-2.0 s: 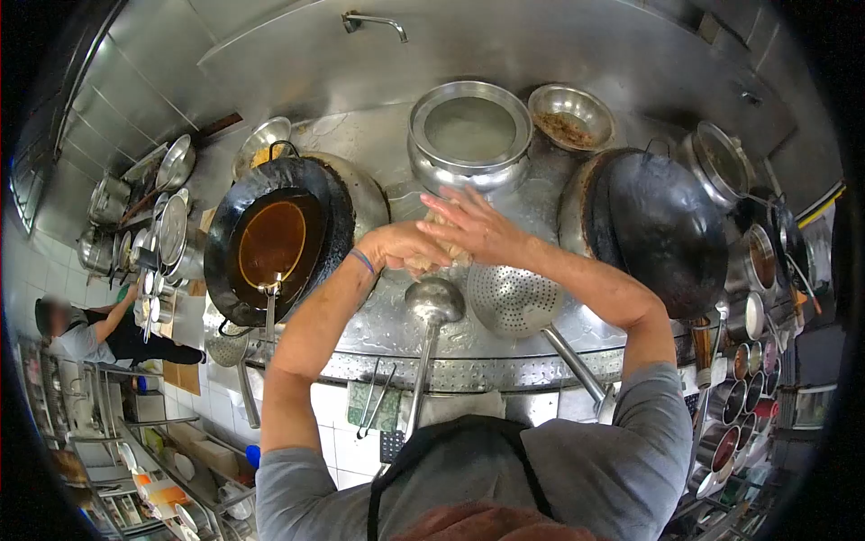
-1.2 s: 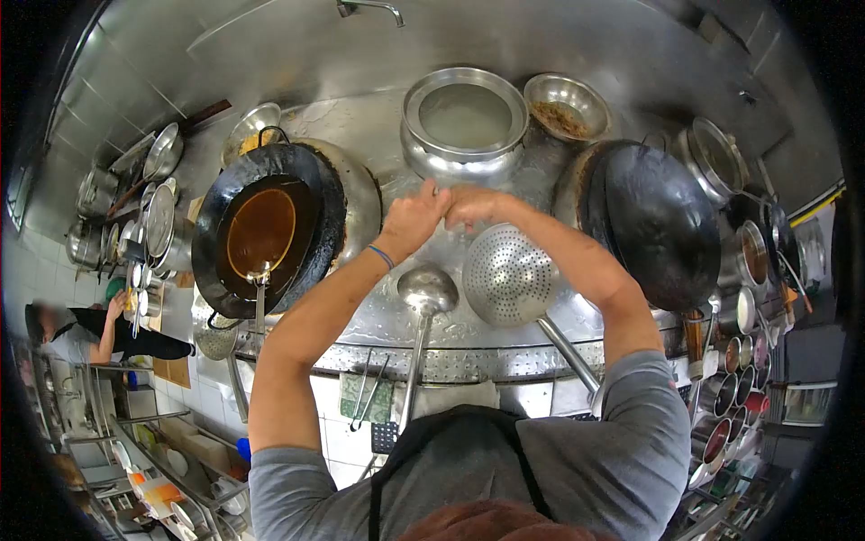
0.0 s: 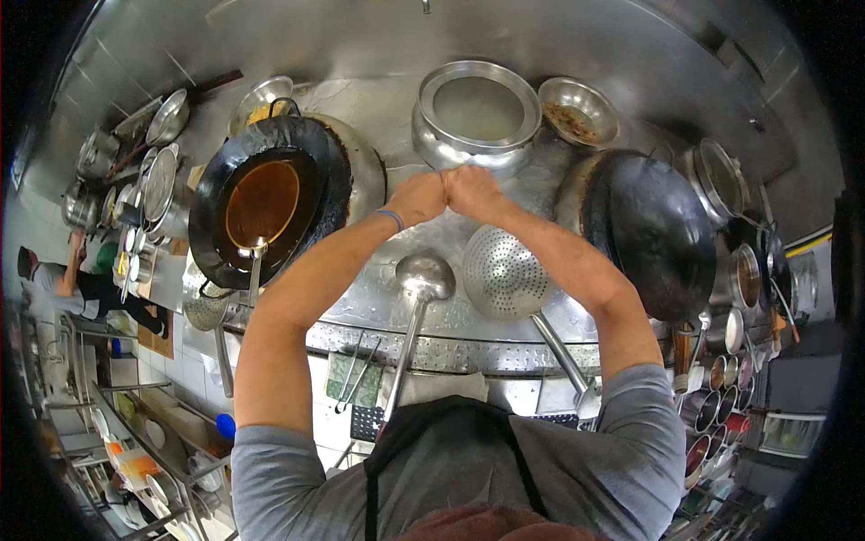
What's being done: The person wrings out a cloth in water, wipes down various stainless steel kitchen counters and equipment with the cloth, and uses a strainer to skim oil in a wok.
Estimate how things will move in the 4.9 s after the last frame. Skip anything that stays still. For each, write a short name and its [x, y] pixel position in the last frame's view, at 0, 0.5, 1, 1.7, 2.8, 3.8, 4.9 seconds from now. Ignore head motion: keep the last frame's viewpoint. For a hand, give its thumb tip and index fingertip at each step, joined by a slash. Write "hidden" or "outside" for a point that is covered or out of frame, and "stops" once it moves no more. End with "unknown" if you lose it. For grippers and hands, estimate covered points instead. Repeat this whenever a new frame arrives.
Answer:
beige cleaning cloth: [450, 209] [452, 205] [417, 160] [363, 434] outside [347, 498] [295, 447]
left hand: [443, 196]/[437, 191] [444, 169]/[444, 156] [372, 166]/[367, 146] [375, 452]/[357, 432] outside [340, 516]/[321, 510] [280, 448]/[286, 432]
right hand: [450, 193]/[451, 187] [437, 204]/[440, 197] [449, 212]/[444, 194] [386, 428]/[358, 407] [381, 534]/[358, 504] [386, 488]/[363, 466] [288, 422]/[273, 402]

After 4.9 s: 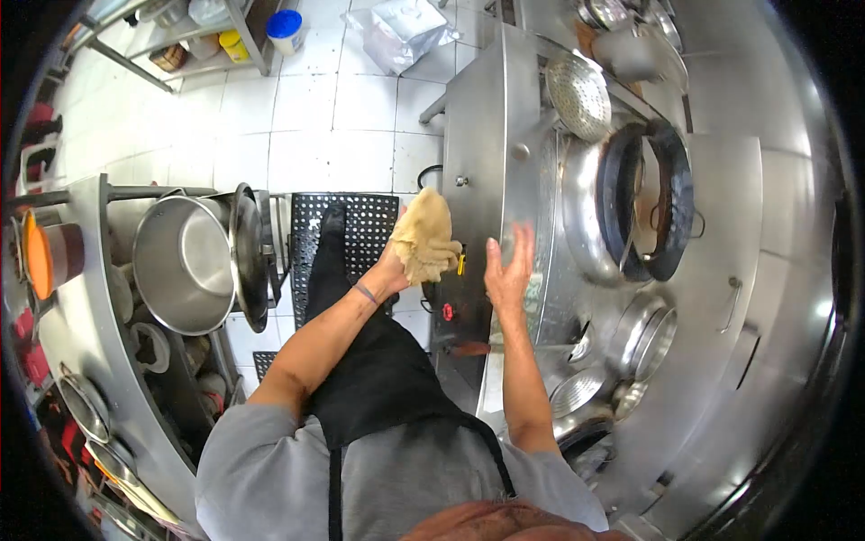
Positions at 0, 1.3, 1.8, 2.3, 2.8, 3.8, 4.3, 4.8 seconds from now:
beige cleaning cloth: [426, 237] [449, 111] [449, 105] [444, 91] [458, 86] [457, 146] [478, 199] [484, 147]
left hand: [414, 208]/[451, 224] [461, 106]/[460, 108] [454, 105]/[461, 113] [454, 89]/[458, 99] [469, 92]/[469, 97] [469, 143]/[464, 143] [489, 228]/[486, 198] [491, 166]/[487, 146]

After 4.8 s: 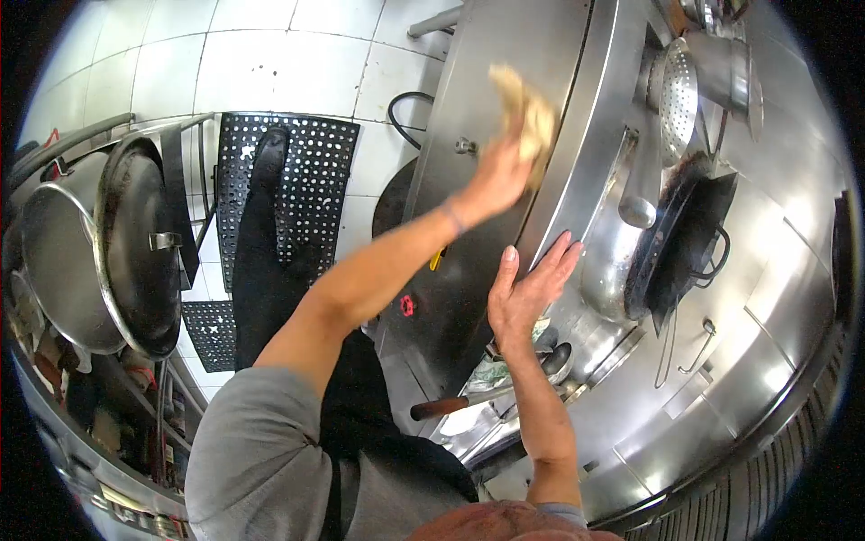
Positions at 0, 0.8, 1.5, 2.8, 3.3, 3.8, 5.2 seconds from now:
beige cleaning cloth: [527, 119] [482, 183] [422, 152] [467, 219] [433, 234] [415, 222] [503, 159]
left hand: [530, 153]/[533, 119] [495, 219]/[498, 205] [441, 164]/[438, 164] [465, 236]/[472, 219] [442, 242]/[439, 240] [434, 227]/[430, 228] [511, 213]/[529, 177]

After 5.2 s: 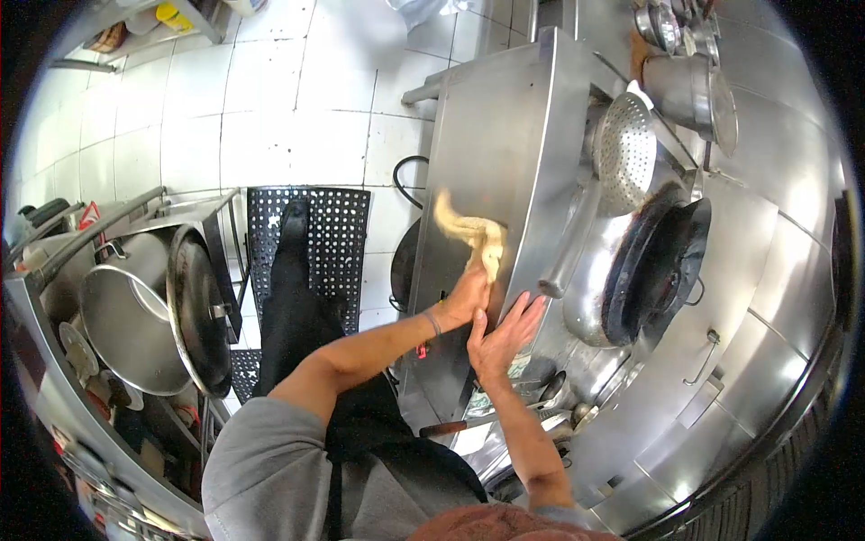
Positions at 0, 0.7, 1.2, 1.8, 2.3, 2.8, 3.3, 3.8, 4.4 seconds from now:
beige cleaning cloth: [476, 235] [467, 233] [742, 350] [645, 326] [621, 403] [381, 491] [370, 355] [388, 270] [434, 254]
left hand: [486, 277]/[498, 247] [474, 212]/[475, 223] [779, 340]/[742, 312] [694, 291]/[660, 299] [639, 387]/[598, 400] [409, 505]/[404, 504] [449, 438]/[475, 454] [445, 444]/[466, 458] unknown
right hand: [482, 311]/[529, 294] [487, 315]/[530, 296] [507, 335]/[545, 311] [588, 391]/[616, 350] [625, 407]/[619, 402] [352, 486]/[387, 471] [365, 363]/[386, 353] [391, 274]/[397, 269] [440, 260]/[436, 248]

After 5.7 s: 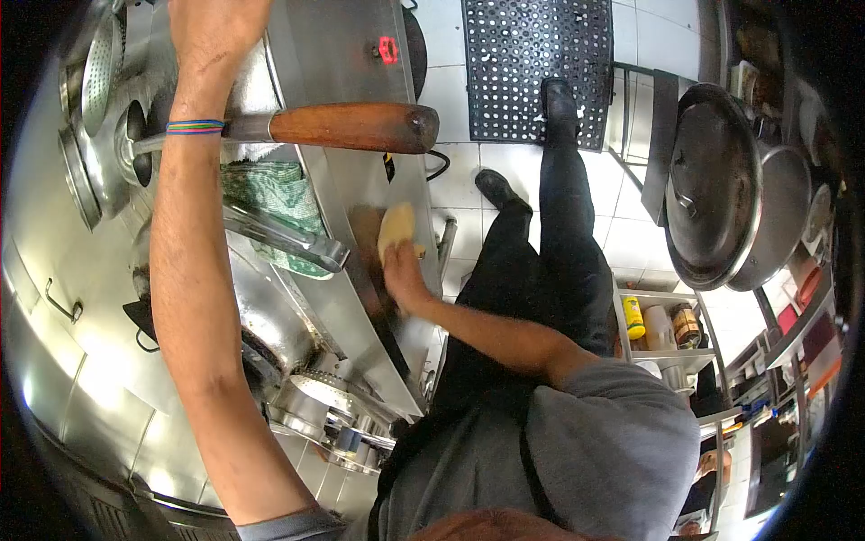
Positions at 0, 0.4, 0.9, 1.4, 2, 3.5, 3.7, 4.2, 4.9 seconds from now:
beige cleaning cloth: [396, 230] [435, 214] [390, 218] [367, 126] [395, 83] [354, 2] outside outside hidden
right hand: [389, 238]/[397, 228] [422, 224]/[425, 222] [389, 231]/[391, 219] [368, 164]/[363, 139] [396, 104]/[387, 94] [365, 30]/[350, 21] outside outside unknown

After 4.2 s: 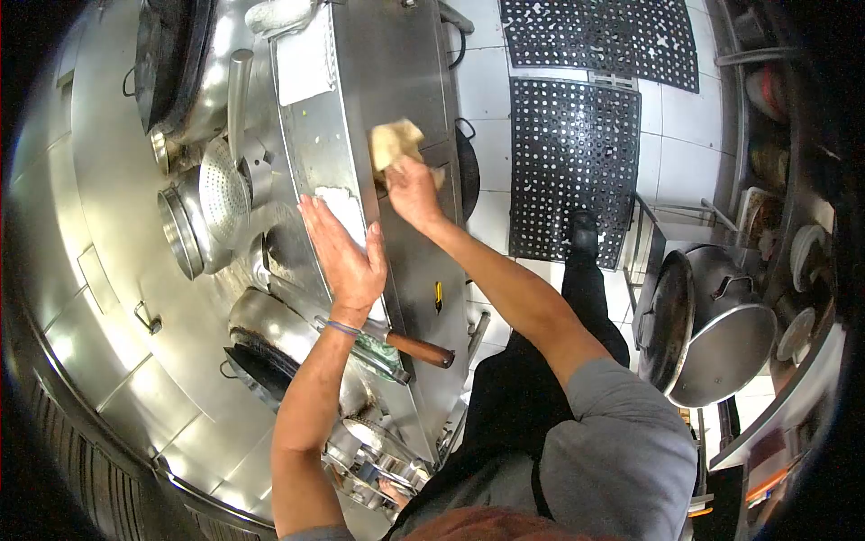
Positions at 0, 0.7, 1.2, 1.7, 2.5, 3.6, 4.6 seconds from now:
beige cleaning cloth: [397, 146] [289, 137] [378, 155] [338, 167] [477, 179] [436, 92] [428, 86]
left hand: [374, 226]/[316, 200] [369, 229]/[311, 203] [366, 231]/[306, 206] [363, 233]/[305, 207] [353, 110]/[338, 61] [351, 117]/[343, 65] [351, 124]/[343, 74]
right hand: [390, 171]/[388, 166] [290, 166]/[279, 163] [405, 162]/[375, 145] [372, 187]/[340, 168] [471, 177]/[470, 171] [423, 94]/[420, 106] [412, 91]/[416, 96]

